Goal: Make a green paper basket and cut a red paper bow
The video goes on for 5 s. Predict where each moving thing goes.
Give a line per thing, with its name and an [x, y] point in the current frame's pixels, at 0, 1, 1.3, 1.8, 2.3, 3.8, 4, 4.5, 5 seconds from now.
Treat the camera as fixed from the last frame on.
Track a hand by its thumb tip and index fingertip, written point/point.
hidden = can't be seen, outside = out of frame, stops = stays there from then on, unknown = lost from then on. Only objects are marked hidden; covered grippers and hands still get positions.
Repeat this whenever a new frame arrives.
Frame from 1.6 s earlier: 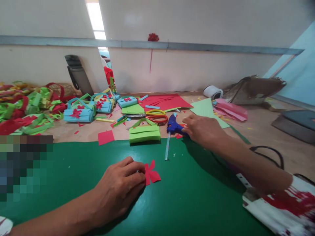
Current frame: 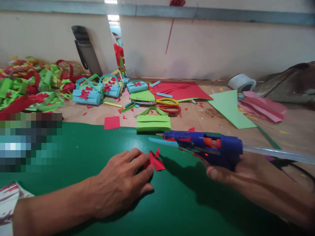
blue hot glue gun: [209, 146] [204, 140] [213, 128] [183, 110] [186, 118] [196, 112] [203, 109] [203, 111] [202, 113]
light blue paper strip: [163, 142] [162, 138] [141, 111] [117, 102] [117, 102] [117, 102] [117, 102] hidden hidden
left hand: [151, 185]/[154, 171] [147, 138]/[146, 142] [130, 116]/[127, 122] [105, 103]/[105, 108] [159, 104]/[166, 104] [169, 114]/[160, 119] [157, 107]/[151, 111] [148, 112]/[161, 107] [150, 111]/[157, 112]
right hand: [201, 166]/[198, 158] [195, 158]/[192, 171] [201, 143]/[189, 153] [172, 123]/[163, 131] [170, 134]/[164, 126] [177, 126]/[171, 127] [183, 123]/[175, 126] [184, 124]/[172, 135] [181, 125]/[171, 135]

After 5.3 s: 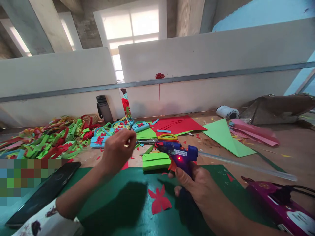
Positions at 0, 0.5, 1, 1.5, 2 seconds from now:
blue hot glue gun: [181, 154] [179, 155] [179, 159] [179, 158] [178, 163]
left hand: [131, 136]/[132, 140] [134, 138]/[137, 140] [153, 153]/[155, 153] [149, 149]/[153, 150] [150, 155]/[158, 153]
right hand: [172, 164]/[169, 172] [170, 163]/[168, 168] [172, 170]/[169, 170] [170, 169]/[170, 175] [171, 176]/[170, 180]

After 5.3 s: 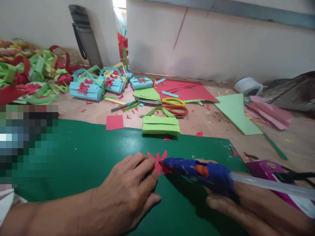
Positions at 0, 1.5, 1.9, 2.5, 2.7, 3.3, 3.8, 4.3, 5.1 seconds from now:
blue hot glue gun: [203, 174] hidden hidden [235, 148] [211, 140] [198, 133] stops
red paper bow cutout: [159, 163] [160, 165] [161, 165] [163, 169] [166, 172] [164, 170] [162, 169] [162, 169] [160, 171]
left hand: [161, 197]/[160, 181] [157, 196]/[158, 181] [157, 193]/[157, 183] [158, 192]/[159, 184] [158, 191]/[161, 188] [157, 192]/[161, 186] [156, 188]/[158, 184] [148, 171]/[156, 174] [149, 168]/[155, 173]

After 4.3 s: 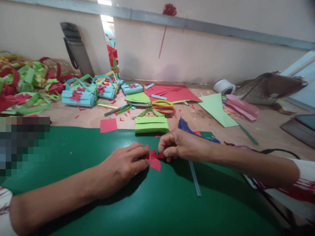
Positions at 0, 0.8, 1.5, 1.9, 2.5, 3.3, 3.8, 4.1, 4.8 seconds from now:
red paper bow cutout: [154, 159] [153, 161] [152, 165] [152, 163] stops
right hand: [165, 157]/[163, 157] [158, 160]/[153, 161] [159, 163]/[154, 164] [160, 163]/[157, 165] [159, 164]/[158, 163] [160, 161]/[160, 163] [163, 164]/[159, 165] [165, 163]/[160, 168] [161, 166]/[159, 165]

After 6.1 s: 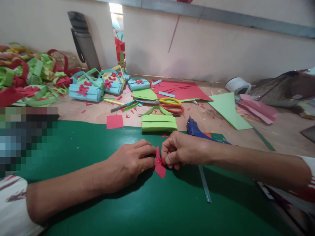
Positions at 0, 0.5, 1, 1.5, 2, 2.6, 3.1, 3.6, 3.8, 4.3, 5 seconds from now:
right hand: [169, 163]/[168, 164] [171, 163]/[168, 165] [172, 163]/[168, 165] [173, 162]/[167, 164] [172, 162]/[167, 164] [171, 162]/[167, 163] [172, 162]/[167, 164] [169, 161]/[168, 165] [170, 161]/[168, 166] [171, 153]/[177, 160] [171, 174]/[168, 172]

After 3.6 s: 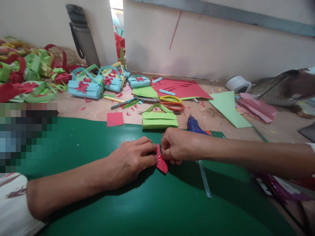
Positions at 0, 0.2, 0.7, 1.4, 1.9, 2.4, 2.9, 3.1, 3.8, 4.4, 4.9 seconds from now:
left hand: [152, 160]/[157, 164] [152, 160]/[157, 164] [152, 161]/[156, 164] [155, 163]/[154, 164] [164, 182]/[154, 174] [158, 168]/[155, 171] [156, 163]/[154, 170] [156, 162]/[154, 170] [163, 179]/[160, 177] [165, 187]/[164, 175] [165, 188]/[165, 174]
right hand: [170, 158]/[169, 162] [171, 158]/[169, 163] [172, 150]/[178, 157] [172, 171]/[169, 169] [173, 183]/[168, 178] [172, 176]/[170, 176] [171, 166]/[168, 162] [169, 165]/[165, 164] [168, 159]/[169, 168] [168, 157]/[171, 166] [169, 160]/[172, 168]

